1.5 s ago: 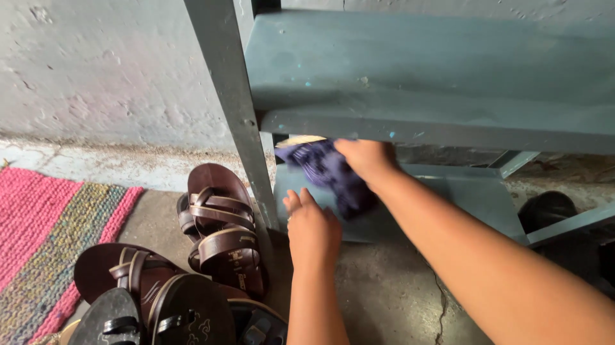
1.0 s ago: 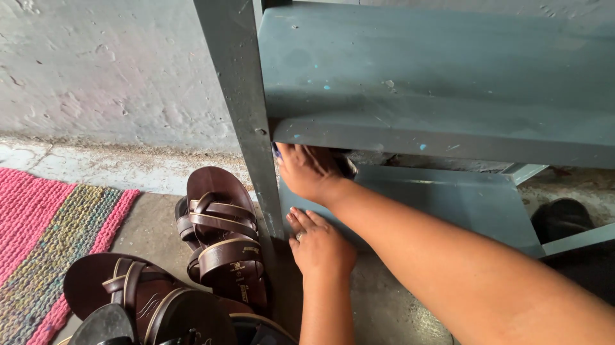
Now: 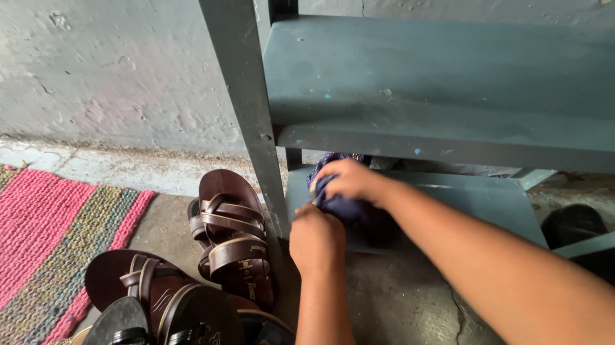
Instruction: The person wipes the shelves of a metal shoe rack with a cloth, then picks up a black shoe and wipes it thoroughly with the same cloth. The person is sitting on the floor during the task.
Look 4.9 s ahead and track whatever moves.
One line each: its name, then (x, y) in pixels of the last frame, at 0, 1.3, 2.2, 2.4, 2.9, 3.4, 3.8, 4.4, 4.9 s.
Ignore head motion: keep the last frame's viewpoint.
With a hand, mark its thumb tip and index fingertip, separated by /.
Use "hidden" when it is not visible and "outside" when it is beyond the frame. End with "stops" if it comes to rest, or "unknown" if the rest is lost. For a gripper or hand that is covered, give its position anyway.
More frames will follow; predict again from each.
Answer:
dark blue cloth: (344, 194) (404, 213) (520, 232) (485, 223) (460, 207) (360, 213) (483, 197) (357, 178) (460, 209)
left hand: (322, 216)/(319, 221) (335, 193)/(299, 199) (344, 205)/(311, 208) (352, 209)/(316, 209) (353, 212)/(317, 207) (359, 215)/(323, 212) (356, 217)/(320, 213) (365, 213)/(315, 203) (366, 209)/(319, 203)
right hand: (330, 194)/(315, 186) (380, 224)/(400, 191) (517, 229)/(511, 203) (448, 220)/(447, 210) (433, 226)/(432, 198) (346, 241)/(352, 202) (463, 211)/(473, 183) (342, 206)/(346, 180) (437, 221)/(459, 200)

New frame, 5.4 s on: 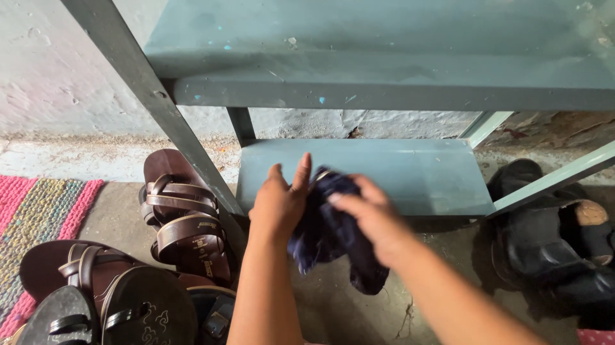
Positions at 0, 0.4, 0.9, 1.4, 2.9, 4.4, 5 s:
dark blue cloth: (332, 228) (416, 202) (410, 226) (444, 170) (422, 141) (315, 186) (358, 168)
left hand: (311, 162)/(278, 166) (425, 233)/(366, 160) (390, 235)/(403, 215) (354, 208)/(323, 181) (323, 218)/(293, 185) (316, 180)/(288, 187) (316, 173)/(287, 182)
right hand: (337, 198)/(335, 187) (439, 161)/(436, 166) (443, 180)/(412, 187) (453, 173)/(459, 155) (404, 162)/(408, 140) (317, 226)/(312, 219) (336, 195)/(341, 168)

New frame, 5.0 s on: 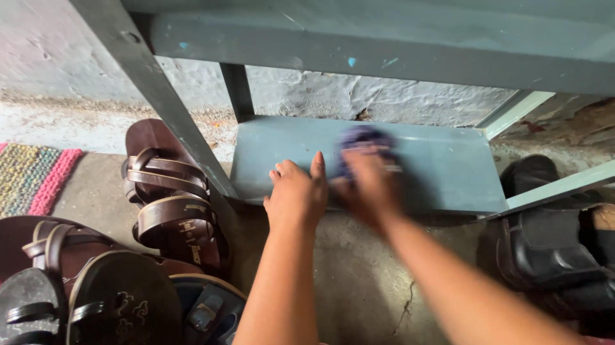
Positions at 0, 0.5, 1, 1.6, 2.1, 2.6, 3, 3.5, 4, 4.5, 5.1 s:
dark blue cloth: (365, 153) (459, 146) (304, 144) (440, 159) (413, 166) (404, 172) (411, 174) (461, 190) (447, 136) (386, 141) (342, 157)
left hand: (319, 157)/(286, 165) (320, 155)/(291, 165) (322, 156)/(289, 163) (314, 152)/(278, 159) (306, 157)/(267, 157) (441, 211)/(419, 161) (423, 205)/(415, 173) (444, 210)/(467, 193) (456, 169)/(463, 139) (401, 164)/(385, 148) (351, 189)/(333, 165)
right hand: (339, 182)/(347, 153) (448, 152)/(460, 131) (297, 185)/(294, 157) (414, 176)/(426, 153) (401, 189)/(404, 165) (423, 169)/(409, 149) outside outside outside outside outside

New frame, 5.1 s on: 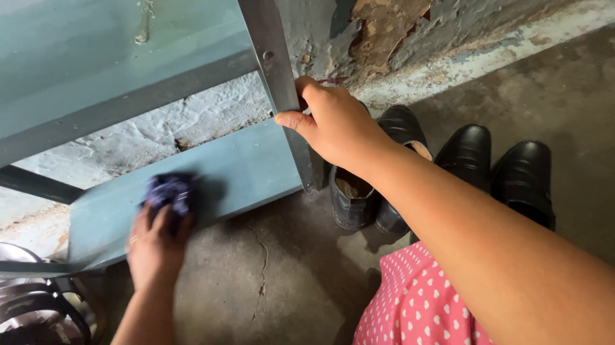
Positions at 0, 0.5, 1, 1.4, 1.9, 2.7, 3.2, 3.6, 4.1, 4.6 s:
dark blue cloth: (169, 197) (274, 152) (156, 167) (262, 130) (196, 167) (149, 226) (286, 175) (164, 220) (280, 144) (154, 193)
left hand: (188, 219)/(168, 206) (295, 178)/(281, 156) (188, 179)/(161, 166) (272, 152)/(257, 132) (220, 180)/(203, 173) (164, 253)/(150, 232) (275, 206)/(285, 184) (159, 246)/(152, 231) (290, 174)/(290, 148) (178, 205)/(160, 197)
right hand: (277, 119)/(300, 107) (278, 117)/(293, 103) (276, 124)/(290, 115) (279, 128)/(290, 110) (279, 129)/(292, 113) (282, 123)/(290, 102) (280, 123)/(289, 107) (279, 129)/(285, 115) stops

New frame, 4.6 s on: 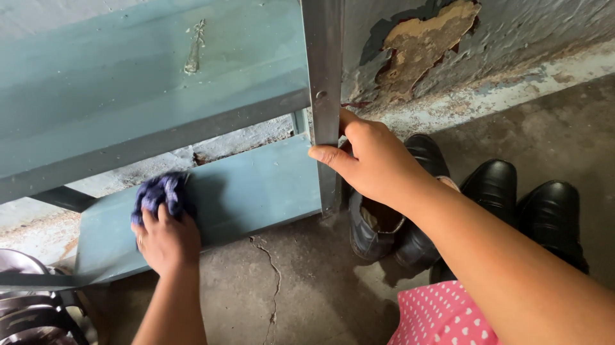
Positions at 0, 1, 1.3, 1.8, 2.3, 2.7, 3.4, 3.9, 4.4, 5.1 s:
dark blue cloth: (163, 198) (129, 222) (296, 170) (165, 183) (250, 160) (141, 215) (233, 224) (153, 237) (207, 199) (279, 162)
left hand: (187, 213)/(168, 203) (158, 237)/(134, 232) (312, 193)/(297, 171) (191, 199)/(166, 183) (272, 178)/(256, 156) (179, 223)/(149, 214) (231, 228)/(238, 217) (82, 285)/(29, 299) (153, 229)/(140, 237) (149, 232)/(131, 242)
right hand: (313, 153)/(321, 136) (313, 148)/(321, 132) (311, 150)/(322, 133) (314, 152)/(320, 137) (317, 154)/(328, 143) (320, 152)/(337, 140) (230, 293)/(224, 215) (175, 224)/(155, 211) (209, 244)/(212, 212) (257, 180)/(283, 156)

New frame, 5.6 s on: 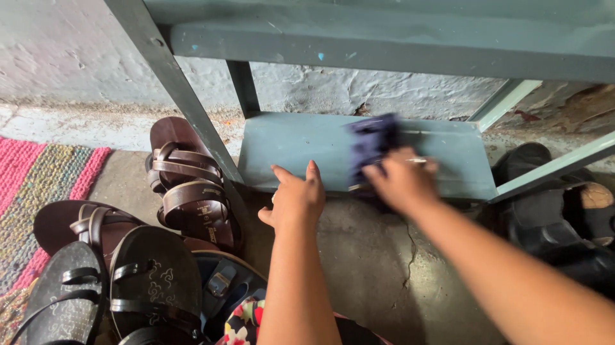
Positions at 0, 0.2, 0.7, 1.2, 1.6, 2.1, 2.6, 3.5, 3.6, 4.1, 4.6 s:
dark blue cloth: (375, 151) (439, 140) (286, 138) (454, 152) (322, 164) (436, 154) (289, 127) (440, 150) (441, 151) (353, 143) (443, 172)
left hand: (311, 166)/(270, 168) (308, 166)/(270, 170) (300, 150)/(251, 167) (304, 155)/(253, 162) (312, 155)/(267, 160) (312, 152)/(269, 161) (297, 145)/(255, 162) (322, 168)/(290, 175) (326, 169)/(291, 172) (325, 166)/(283, 166) (323, 165)/(282, 165)
right hand: (367, 173)/(382, 171) (416, 142)/(445, 139) (289, 183)/(291, 150) (432, 171)/(448, 151) (321, 216)/(316, 191) (439, 157)/(444, 145) (276, 167)/(288, 140) (456, 167)/(445, 148) (442, 170)/(443, 155) (351, 179)/(357, 163) (428, 172)/(432, 180)

